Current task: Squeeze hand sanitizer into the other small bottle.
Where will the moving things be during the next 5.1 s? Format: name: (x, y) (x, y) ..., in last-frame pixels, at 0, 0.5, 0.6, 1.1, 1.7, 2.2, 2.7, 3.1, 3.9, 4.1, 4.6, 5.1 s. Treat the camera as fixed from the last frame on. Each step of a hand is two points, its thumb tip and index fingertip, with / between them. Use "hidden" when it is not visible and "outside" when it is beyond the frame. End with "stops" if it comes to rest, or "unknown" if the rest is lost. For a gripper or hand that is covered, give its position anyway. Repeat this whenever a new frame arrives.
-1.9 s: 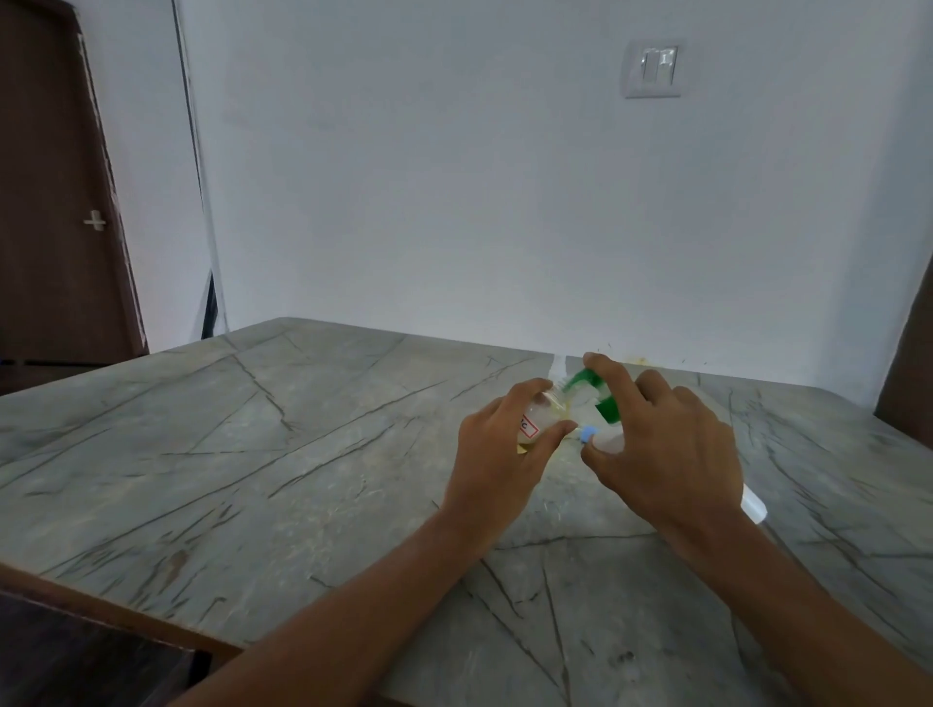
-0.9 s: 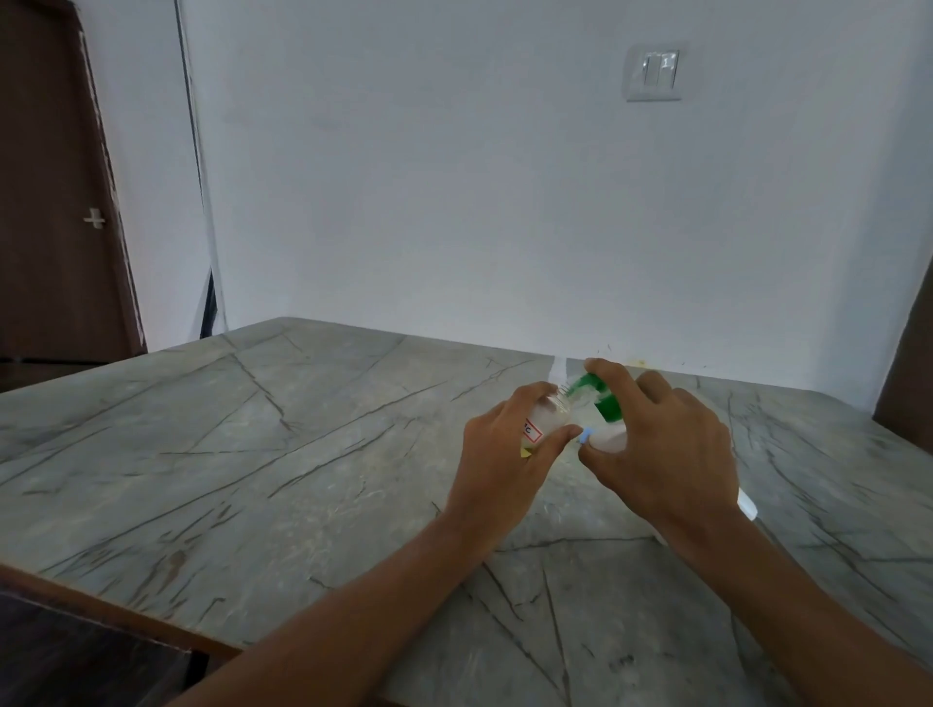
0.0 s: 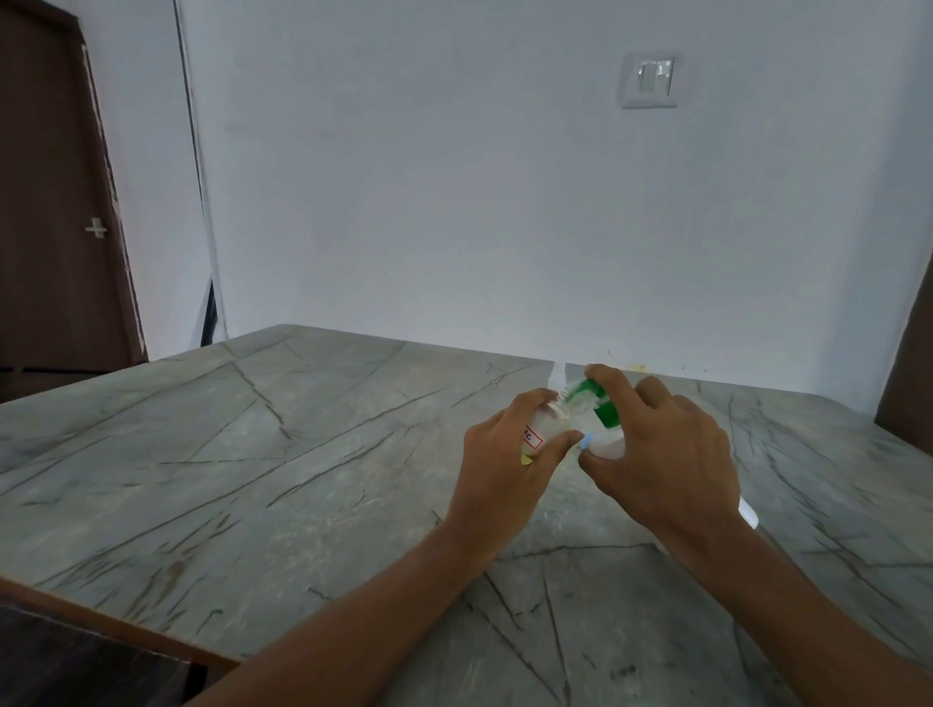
right hand: (575, 454)/(596, 373) (571, 447)/(590, 354) (572, 448)/(591, 356) (573, 451)/(593, 358) (572, 461)/(588, 350) (572, 462)/(592, 369) (585, 463)/(592, 356) stops

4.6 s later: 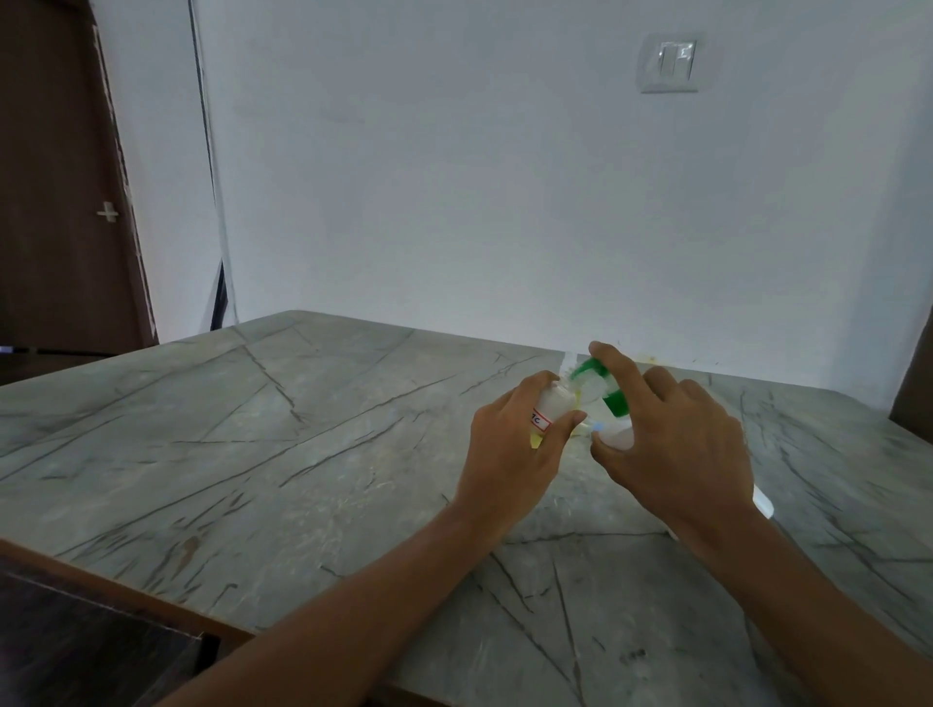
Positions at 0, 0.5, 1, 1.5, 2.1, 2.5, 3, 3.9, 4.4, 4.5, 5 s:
right hand: (585, 439)/(605, 344) (585, 432)/(610, 349) (593, 445)/(604, 339) (591, 442)/(609, 347) (597, 446)/(611, 360) (598, 448)/(608, 347) (588, 454)/(606, 339) (595, 445)/(609, 346) (597, 444)/(616, 362) (600, 444)/(617, 359) (601, 443)/(610, 348)

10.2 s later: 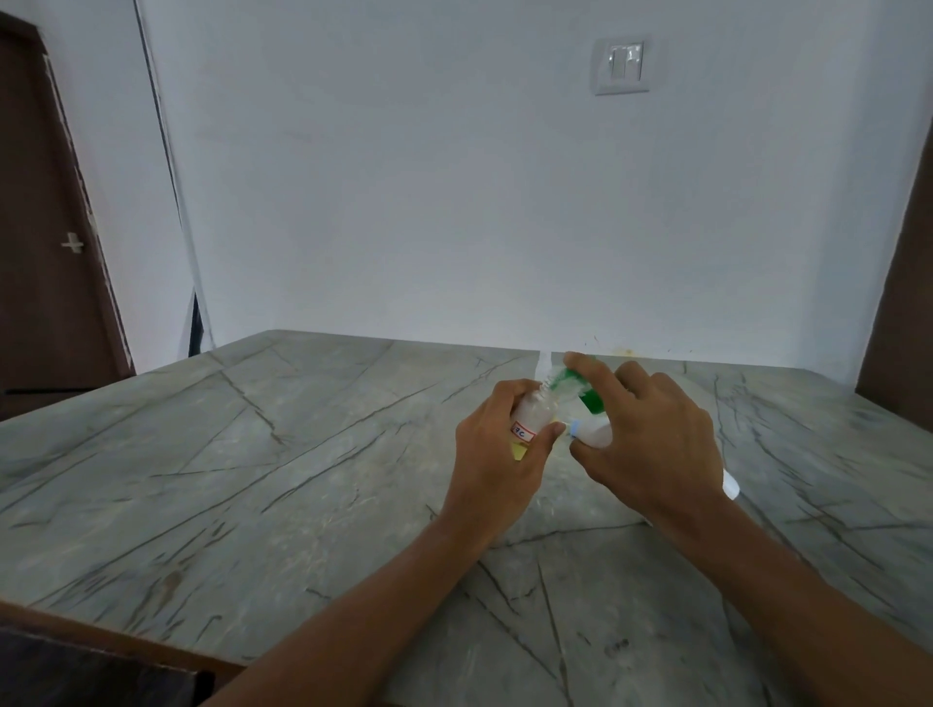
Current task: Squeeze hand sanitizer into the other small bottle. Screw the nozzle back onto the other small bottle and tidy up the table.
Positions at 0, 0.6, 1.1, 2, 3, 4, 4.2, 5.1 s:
left hand: (569, 423)/(538, 384) (561, 419)/(530, 380) (560, 418)/(529, 379) (563, 415)/(532, 378) (558, 415)/(528, 380) (561, 417)/(530, 382) (563, 418)/(533, 384) (561, 404)/(533, 365)
right hand: (570, 445)/(578, 356) (573, 443)/(577, 354) (573, 439)/(577, 343) (566, 432)/(576, 343) (576, 441)/(576, 348) (570, 444)/(570, 349) (567, 442)/(570, 348) (580, 430)/(629, 360)

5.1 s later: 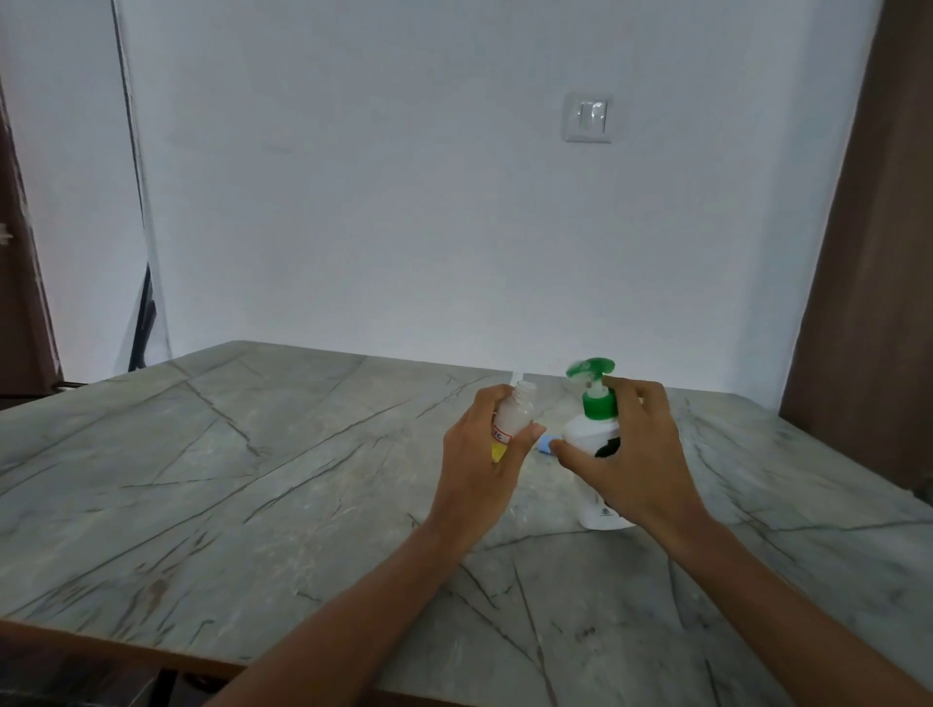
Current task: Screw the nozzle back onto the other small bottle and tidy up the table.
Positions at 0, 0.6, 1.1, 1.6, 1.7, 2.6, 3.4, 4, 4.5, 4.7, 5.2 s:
small clear bottle with red label: (510, 420) (496, 425) (494, 427) (485, 418) (483, 417) (487, 423) (494, 430) (501, 437) stops
white sanitizer bottle with green pump: (601, 455) (621, 431) (634, 416) stops
blue spray nozzle with tube: (545, 445) (545, 445) (545, 445) (545, 445) (545, 445) (576, 430) (579, 355) (521, 386) (519, 394) (523, 389) (515, 400)
left hand: (540, 422)/(514, 386) (522, 424)/(499, 401) (522, 426)/(496, 402) (510, 417)/(485, 390) (508, 416)/(484, 391) (509, 422)/(486, 395) (517, 431)/(492, 404) (529, 436)/(503, 408) (527, 435)/(506, 409) (525, 432)/(505, 407) (526, 432)/(491, 389)
right hand: (554, 445)/(596, 383) (585, 423)/(637, 368) (602, 409)/(653, 370) (603, 401)/(628, 372) (567, 428)/(571, 404) (567, 434)/(571, 428) (567, 369)/(568, 353) (520, 400)/(509, 383) (504, 401)/(519, 399) (496, 394)/(532, 407) (520, 425)/(503, 399)

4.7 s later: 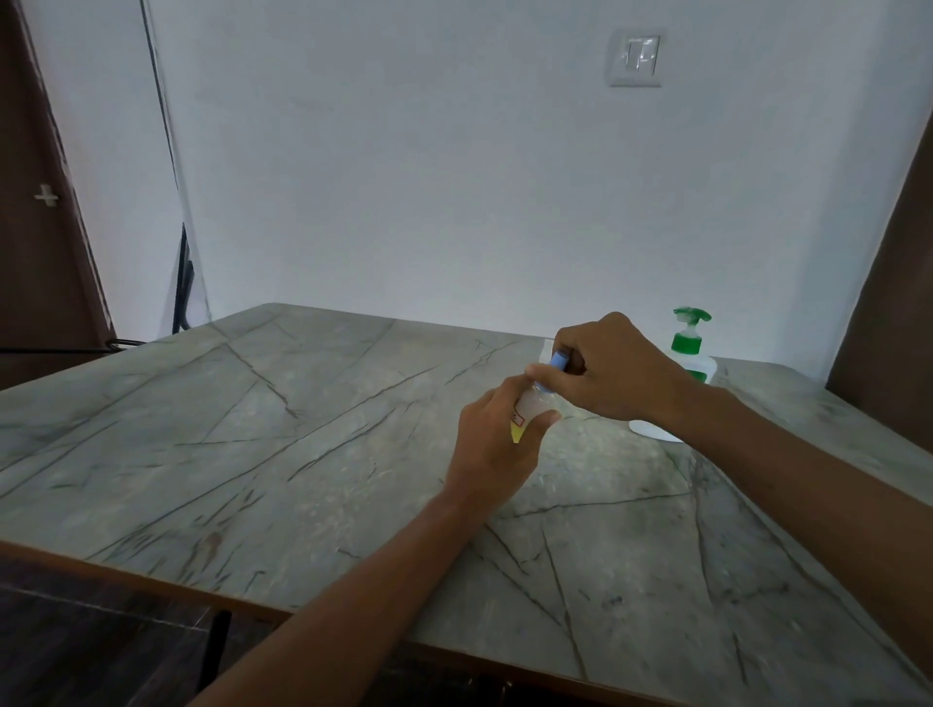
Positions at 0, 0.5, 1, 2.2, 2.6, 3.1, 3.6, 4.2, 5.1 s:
small clear bottle with red label: (531, 410) (528, 410) (526, 410) (522, 399) (508, 363) (489, 358) (478, 357) (445, 347) (437, 364)
white sanitizer bottle with green pump: (681, 379) (681, 379) (681, 379) (681, 379) (681, 379) (681, 379) (681, 379) (681, 379) (657, 395)
blue spray nozzle with tube: (557, 364) (548, 375) (544, 376) (547, 345) (533, 297) (495, 337) (485, 342) (449, 338) (440, 358)
left hand: (557, 406)/(537, 380) (559, 406)/(523, 362) (556, 406)/(520, 363) (548, 393)/(538, 387) (534, 351)/(527, 346) (506, 358)/(498, 353) (496, 349)/(490, 353) (460, 348)/(458, 345) (449, 373)/(449, 360)
right hand: (528, 368)/(566, 381) (553, 399)/(535, 372) (536, 400)/(523, 364) (514, 368)/(563, 368) (520, 320)/(552, 317) (519, 344)/(530, 359) (563, 440)/(572, 438) (595, 463)/(595, 442) (644, 418)/(664, 415)

